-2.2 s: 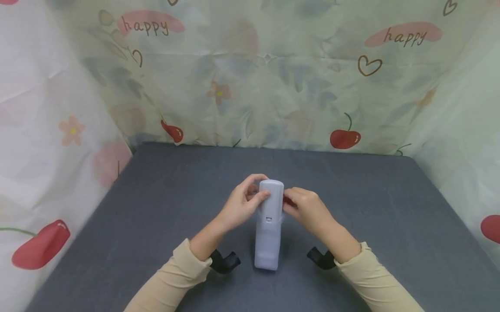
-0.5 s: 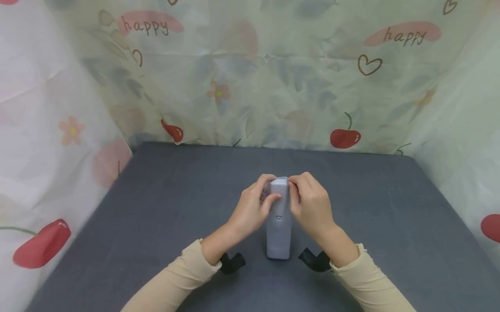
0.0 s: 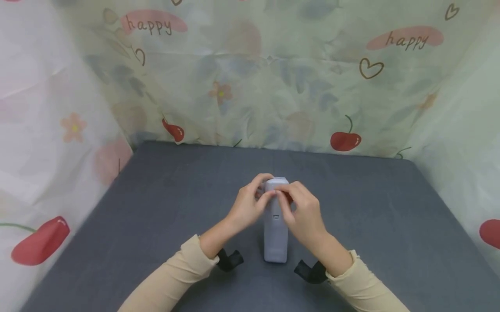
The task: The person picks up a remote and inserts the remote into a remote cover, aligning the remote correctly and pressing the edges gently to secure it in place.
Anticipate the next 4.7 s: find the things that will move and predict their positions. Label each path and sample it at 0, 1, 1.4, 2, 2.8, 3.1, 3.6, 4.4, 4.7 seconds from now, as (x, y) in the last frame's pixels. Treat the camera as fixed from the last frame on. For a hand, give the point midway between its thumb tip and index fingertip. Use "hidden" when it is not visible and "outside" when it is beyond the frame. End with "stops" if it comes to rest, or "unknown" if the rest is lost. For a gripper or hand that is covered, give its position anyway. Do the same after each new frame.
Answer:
left hand: (275, 184) (273, 182) (266, 186) (268, 193) (267, 193) (263, 183) (260, 183) (265, 193) (266, 189)

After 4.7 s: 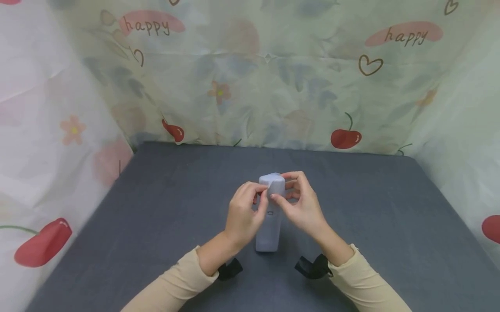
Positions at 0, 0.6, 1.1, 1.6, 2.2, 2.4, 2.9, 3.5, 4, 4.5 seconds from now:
left hand: (266, 188) (271, 186) (274, 193) (274, 194) (275, 195) (276, 194) (273, 193) (274, 193) (271, 186) (269, 183)
right hand: (276, 186) (284, 182) (287, 180) (288, 181) (288, 185) (288, 181) (281, 186) (285, 178) (280, 182) (280, 183)

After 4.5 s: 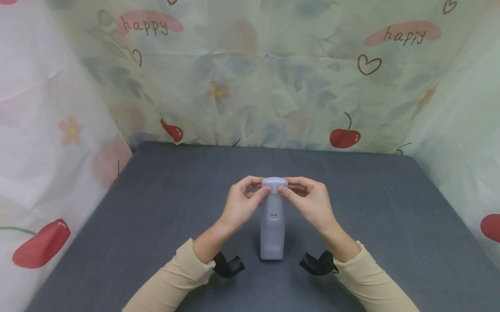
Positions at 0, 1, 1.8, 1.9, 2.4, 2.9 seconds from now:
white remote control: (273, 219) (275, 204) (275, 196) (274, 194) (271, 189) (270, 194)
translucent silicone remote cover: (273, 219) (275, 204) (275, 196) (274, 194) (271, 189) (270, 194)
left hand: (268, 183) (265, 175) (271, 202) (270, 201) (270, 201) (271, 208)
right hand: (279, 183) (278, 191) (279, 204) (280, 201) (278, 202) (278, 208)

